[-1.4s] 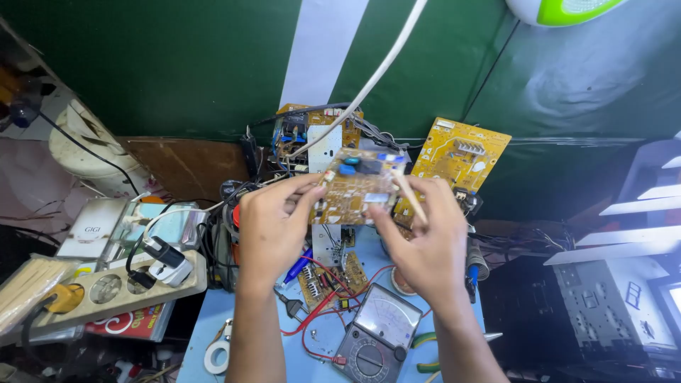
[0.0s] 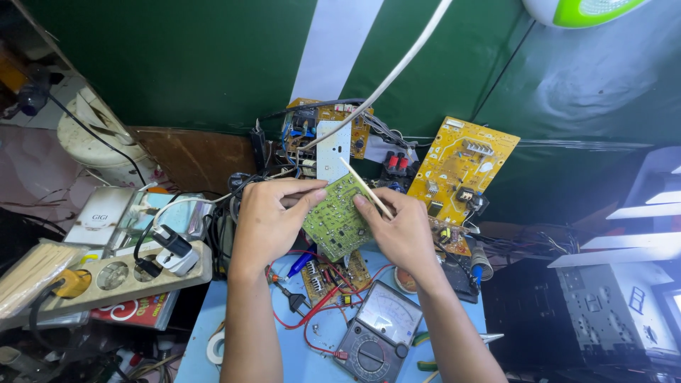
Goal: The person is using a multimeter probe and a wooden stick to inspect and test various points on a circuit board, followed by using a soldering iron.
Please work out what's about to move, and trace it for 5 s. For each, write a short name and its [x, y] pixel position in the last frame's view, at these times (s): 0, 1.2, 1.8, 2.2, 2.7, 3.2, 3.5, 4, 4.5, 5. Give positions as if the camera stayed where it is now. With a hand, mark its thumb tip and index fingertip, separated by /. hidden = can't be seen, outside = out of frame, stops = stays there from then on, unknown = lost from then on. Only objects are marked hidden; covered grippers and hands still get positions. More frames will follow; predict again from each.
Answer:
wooden stick: [366, 188] [404, 205] [399, 204] [401, 204] [396, 200] [388, 196] [393, 192] [400, 196] [407, 197] [400, 195]
left hand: [317, 192]/[327, 182] [318, 196]/[325, 192] [319, 206]/[325, 197] [316, 207]/[324, 199] [315, 210]/[324, 202] [319, 215]/[324, 204] [315, 216]/[323, 203] stops

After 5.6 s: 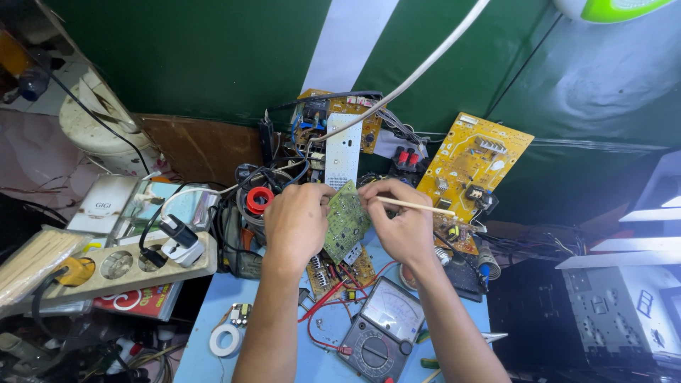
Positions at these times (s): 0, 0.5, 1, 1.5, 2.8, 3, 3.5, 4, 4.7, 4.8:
small green and brown circuit board: [345, 222] [342, 224] [339, 224] [337, 224] [350, 220] [348, 222] [348, 219] [348, 217] [354, 213] [356, 213]
wooden stick: [414, 205] [402, 213] [401, 210] [385, 214] [406, 184] [405, 185] [402, 184] [411, 177] [400, 175] [404, 177]
left hand: [322, 208]/[330, 194] [321, 209]/[333, 197] [318, 208]/[330, 198] [322, 219]/[329, 194] [332, 224]/[346, 192] [328, 215]/[337, 181] [336, 222]/[344, 179] [333, 229]/[334, 186] [350, 249]/[341, 180] [352, 250]/[341, 178]
right hand: [372, 200]/[365, 198] [366, 204]/[357, 206] [363, 203]/[355, 204] [357, 221]/[345, 223] [370, 197]/[362, 186] [371, 199]/[367, 192] [367, 196]/[363, 186] [367, 185]/[374, 179] [369, 189]/[365, 180] [369, 187]/[364, 181]

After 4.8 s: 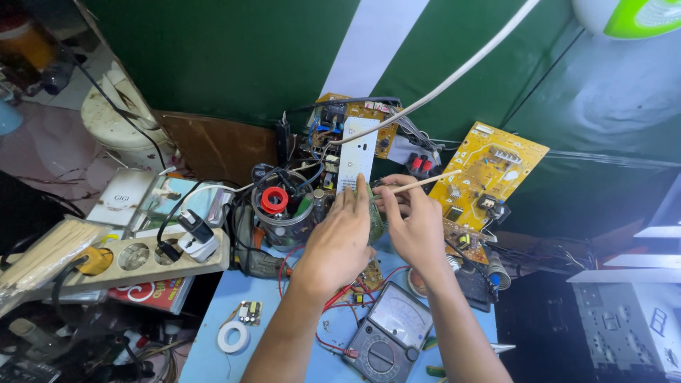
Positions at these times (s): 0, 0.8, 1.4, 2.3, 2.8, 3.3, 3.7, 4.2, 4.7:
small green and brown circuit board: [373, 215] [364, 217] [362, 219] [358, 222] [357, 220] stops
wooden stick: [422, 182] [416, 186] [416, 189] [410, 185] [410, 184] [408, 183] stops
left hand: [368, 251]/[360, 180] [356, 250]/[354, 191] [350, 243]/[351, 191] [343, 246]/[348, 197] stops
right hand: [387, 190]/[381, 184] [381, 189]/[375, 186] [380, 190]/[371, 188] [373, 194]/[370, 193] [376, 190]/[374, 189] [370, 192]/[370, 192] stops

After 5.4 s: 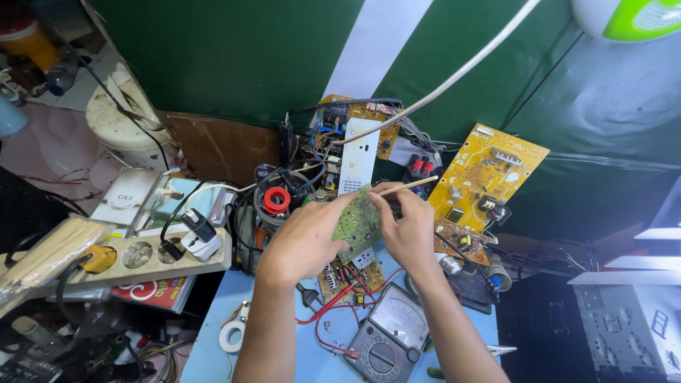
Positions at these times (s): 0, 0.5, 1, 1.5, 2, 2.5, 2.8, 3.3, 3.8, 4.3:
wooden stick: [408, 185] [387, 189] [401, 186] [404, 193] [375, 199] [377, 208] [382, 204] [386, 197] [384, 202] [404, 190]
left hand: [342, 248]/[350, 198] [342, 245]/[352, 197] [334, 243]/[346, 196] [329, 240]/[340, 177] [314, 224]/[337, 188] [327, 221]/[331, 190] [333, 227]/[335, 194] [337, 235]/[338, 201] [337, 229]/[339, 196] [339, 230]/[341, 192]
right hand: [373, 194]/[372, 196] [351, 210]/[354, 207] [361, 200]/[361, 200] [362, 199]/[355, 197] [342, 221]/[339, 219] [342, 225]/[338, 225] [350, 223]/[346, 221] [363, 222]/[362, 221] [363, 222]/[364, 221] [372, 210]/[371, 209]

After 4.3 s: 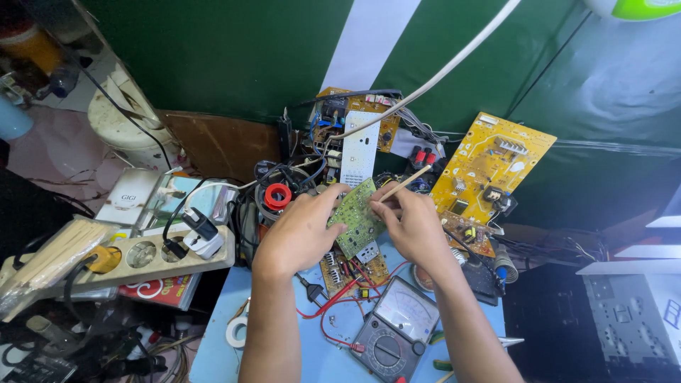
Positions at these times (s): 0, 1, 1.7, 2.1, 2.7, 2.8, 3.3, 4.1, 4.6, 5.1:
small green and brown circuit board: [356, 218] [364, 219] [362, 222] [361, 224] [378, 229] [381, 230] [398, 226] [391, 230] [390, 249] [381, 263]
wooden stick: [404, 183] [419, 186] [416, 209] [426, 200] [408, 175] [413, 180] [430, 194] [422, 198] [408, 217] [396, 233]
left hand: [338, 226]/[339, 187] [343, 224]/[342, 185] [334, 220]/[342, 188] [335, 221]/[342, 192] [371, 249]/[371, 218] [371, 249]/[373, 207] [374, 217]/[376, 176] [359, 203]/[355, 174] [363, 209]/[346, 159] [362, 199]/[344, 157]
right hand: [372, 204]/[371, 203] [380, 198]/[379, 189] [373, 201]/[368, 194] [379, 201]/[375, 191] [379, 209]/[382, 223] [382, 213]/[385, 227] [419, 222]/[422, 232] [418, 213]/[416, 221] [412, 236]/[409, 244] [402, 249]/[413, 258]

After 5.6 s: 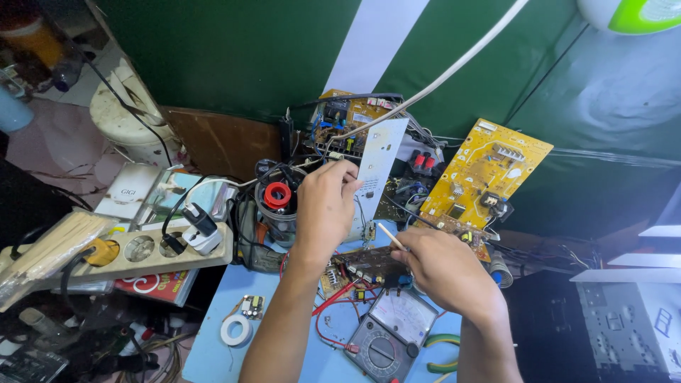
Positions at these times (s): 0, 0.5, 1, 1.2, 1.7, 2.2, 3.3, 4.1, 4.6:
small green and brown circuit board: [375, 265] [376, 263] [369, 254] [368, 252] [370, 250] [368, 254] [365, 243] [350, 231] [351, 219]
wooden stick: [392, 237] [394, 231] [380, 221] [379, 222] [383, 229] [380, 225] [392, 227] [422, 179] [430, 176]
white metal panel: [377, 170] [376, 164] [371, 159] [366, 157] [380, 154] [390, 158] [383, 168] stops
left hand: [357, 181]/[356, 183] [359, 173]/[356, 172] [358, 165]/[352, 157] [358, 168]/[351, 156] [362, 168]/[360, 146] [366, 172]/[368, 164] [356, 196]/[361, 184] [349, 213]/[352, 215] [340, 189]/[342, 191]
right hand: [398, 252]/[405, 261] [398, 247]/[410, 259] [389, 237]/[386, 236] [389, 235]/[382, 229] [386, 232]/[376, 222] [381, 236]/[372, 235] [381, 224]/[369, 217] [398, 181]/[385, 180] [402, 184]/[386, 181]

